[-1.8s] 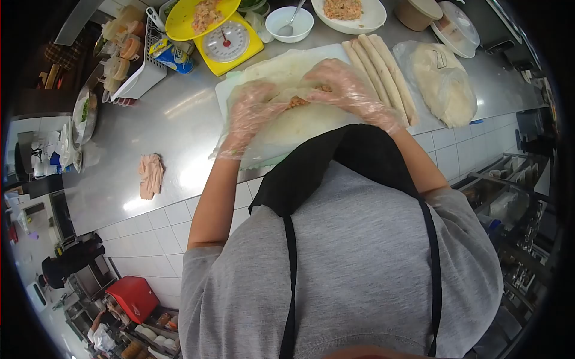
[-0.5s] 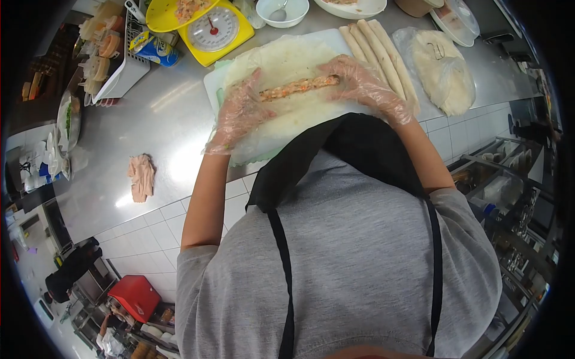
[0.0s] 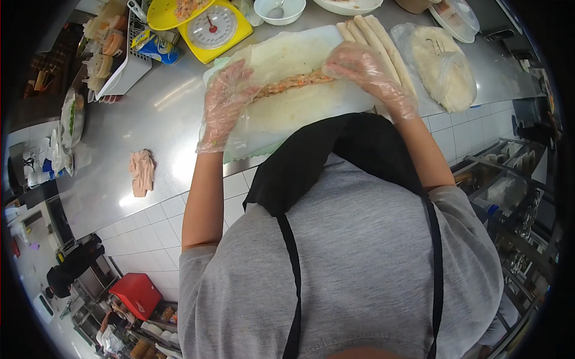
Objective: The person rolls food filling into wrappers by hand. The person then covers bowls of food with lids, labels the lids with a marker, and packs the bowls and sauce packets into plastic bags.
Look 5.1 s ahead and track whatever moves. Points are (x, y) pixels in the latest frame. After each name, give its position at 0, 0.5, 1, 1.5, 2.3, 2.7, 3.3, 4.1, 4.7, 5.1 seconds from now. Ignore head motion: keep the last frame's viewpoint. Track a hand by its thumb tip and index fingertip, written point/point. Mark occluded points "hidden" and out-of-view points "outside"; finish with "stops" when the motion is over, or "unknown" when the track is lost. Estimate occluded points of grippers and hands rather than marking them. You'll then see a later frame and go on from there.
strip of orange minced filling: (289, 84) (308, 79) (308, 78) (292, 83) (287, 86) (282, 87) (276, 88) (283, 85) (290, 84) (290, 84)
left hand: (255, 84)/(242, 63) (319, 80)/(304, 58) (311, 87)/(304, 63) (266, 102)/(260, 72) (284, 93)/(278, 66) (262, 104)/(256, 76) (217, 91)/(211, 73) (258, 101)/(255, 75) (262, 99)/(250, 68) (267, 95)/(264, 82)
right hand: (331, 68)/(334, 66) (328, 86)/(321, 70) (328, 82)/(321, 72) (328, 84)/(321, 71) (299, 86)/(298, 77) (302, 90)/(294, 78) (295, 93)/(292, 77) (299, 94)/(292, 77) (301, 72)/(299, 62) (300, 77)/(299, 70)

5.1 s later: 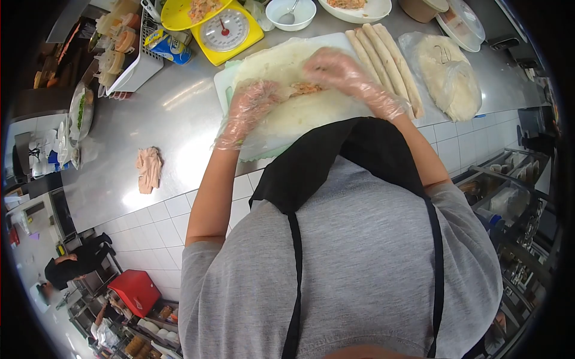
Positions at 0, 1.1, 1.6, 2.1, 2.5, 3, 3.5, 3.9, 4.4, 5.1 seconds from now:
strip of orange minced filling: (299, 89) (303, 90) (314, 86) (321, 85) (296, 90) (281, 94) (270, 99) (271, 94) (280, 95) (304, 89)
left hand: (277, 99)/(274, 86) (303, 98)/(294, 72) (320, 92)/(316, 70) (335, 90)/(326, 64) (263, 104)/(257, 80) (257, 101)/(249, 83) (255, 102)/(242, 83) (239, 95)/(226, 79) (262, 110)/(254, 81) (297, 101)/(297, 70)
right hand: (309, 83)/(308, 76) (322, 92)/(320, 82) (339, 91)/(337, 79) (344, 88)/(340, 78) (341, 87)/(337, 76) (293, 94)/(291, 89) (276, 100)/(275, 94) (275, 102)/(270, 92) (289, 105)/(282, 85) (317, 95)/(312, 80)

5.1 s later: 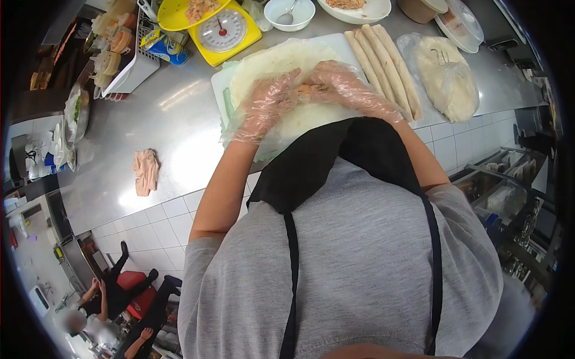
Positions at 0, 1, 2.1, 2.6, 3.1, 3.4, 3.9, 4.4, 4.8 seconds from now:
thin round spring roll wrapper: (293, 84) (293, 84) (293, 84) (293, 84) (293, 84) (291, 86) (290, 76) (290, 75) (285, 68)
strip of orange minced filling: (303, 91) (323, 85) (290, 93) (295, 92) (294, 92) (294, 92) hidden hidden hidden
left hand: (296, 102)/(295, 71) (324, 91)/(315, 64) (239, 112)/(227, 86) (263, 103)/(254, 81) (264, 110)/(253, 83) (266, 133)/(264, 114) (259, 95)/(254, 81) (267, 94)/(256, 84) (256, 77)/(245, 65)
right hand: (316, 97)/(311, 82) (336, 89)/(334, 79) (342, 95)/(339, 79) (343, 96)/(338, 80) (348, 93)/(343, 68) (358, 78)/(357, 46) (321, 94)/(312, 59) (322, 79)/(310, 56) (317, 62)/(311, 43)

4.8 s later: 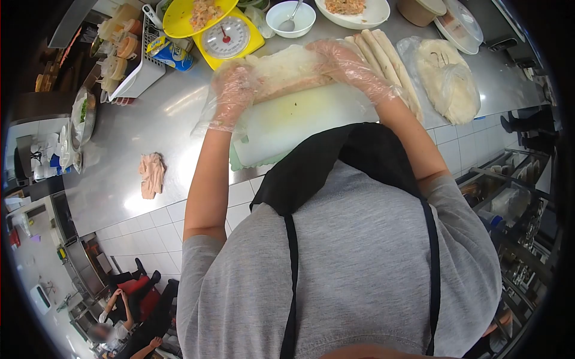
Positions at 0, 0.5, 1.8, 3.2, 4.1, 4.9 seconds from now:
thin round spring roll wrapper: (287, 74) (291, 76) (290, 78) (288, 78) (296, 81) (297, 80)
left hand: (259, 83)/(249, 71) (297, 97)/(293, 78) (310, 92)/(312, 70) (273, 102)/(269, 72) (276, 103)/(273, 72) (261, 105)/(258, 79)
right hand: (318, 68)/(312, 49) (311, 98)/(306, 83) (350, 98)/(340, 78) (287, 98)/(288, 85) (321, 95)/(322, 80) (332, 97)/(332, 83)

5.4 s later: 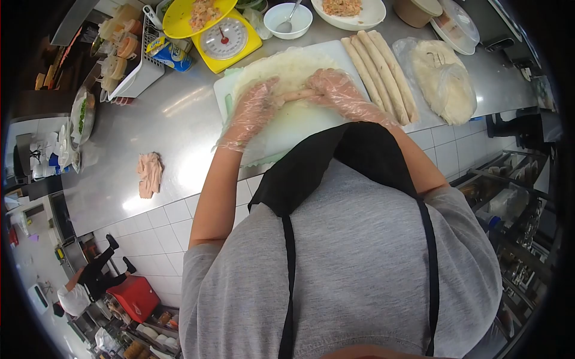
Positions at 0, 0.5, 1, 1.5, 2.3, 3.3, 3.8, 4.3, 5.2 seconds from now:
thin round spring roll wrapper: (292, 83) (290, 86) (285, 94) (283, 96) (285, 92) (281, 95) (283, 95) (287, 92) (282, 95)
left hand: (278, 103)/(275, 79) (278, 111)/(276, 98) (253, 126)/(252, 113) (241, 126)/(225, 107) (236, 127)/(219, 111) (250, 108)/(238, 90) (252, 106)/(238, 92) (252, 107)/(239, 92) (252, 113)/(245, 97)
right hand: (313, 100)/(310, 89) (313, 106)/(312, 94) (319, 93)/(320, 82) (276, 29)/(285, 25) (237, 135)/(231, 116) (303, 89)/(303, 68) (280, 69)/(285, 50) (289, 25)/(297, 19) (302, 82)/(295, 51)

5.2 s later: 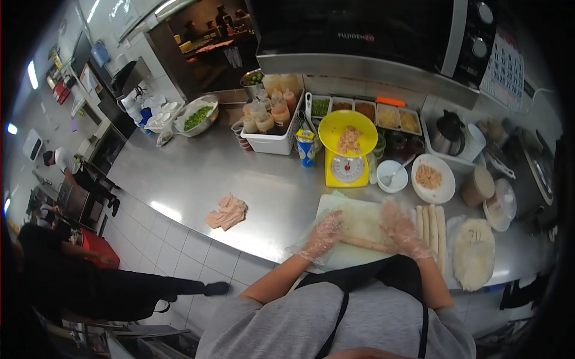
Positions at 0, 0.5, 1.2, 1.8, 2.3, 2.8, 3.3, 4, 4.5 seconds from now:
thin round spring roll wrapper: (365, 230) (370, 233) (366, 233) (369, 233) (377, 232) (371, 231) (369, 231) (374, 256) (374, 256)
left hand: (339, 231)/(342, 217) (341, 231)/(341, 216) (357, 249)/(364, 230) (339, 238)/(342, 221) (346, 234)/(351, 215) (356, 249)/(366, 229) (345, 246)/(354, 225) (379, 198)/(363, 133) (382, 170)/(357, 114)
right hand: (383, 228)/(388, 205) (405, 253)/(406, 242) (372, 251)/(377, 236) (390, 249)/(393, 245) (394, 244)/(395, 239) (368, 258)/(367, 234) (392, 247)/(394, 239) (378, 219)/(371, 208) (370, 230)/(373, 226)

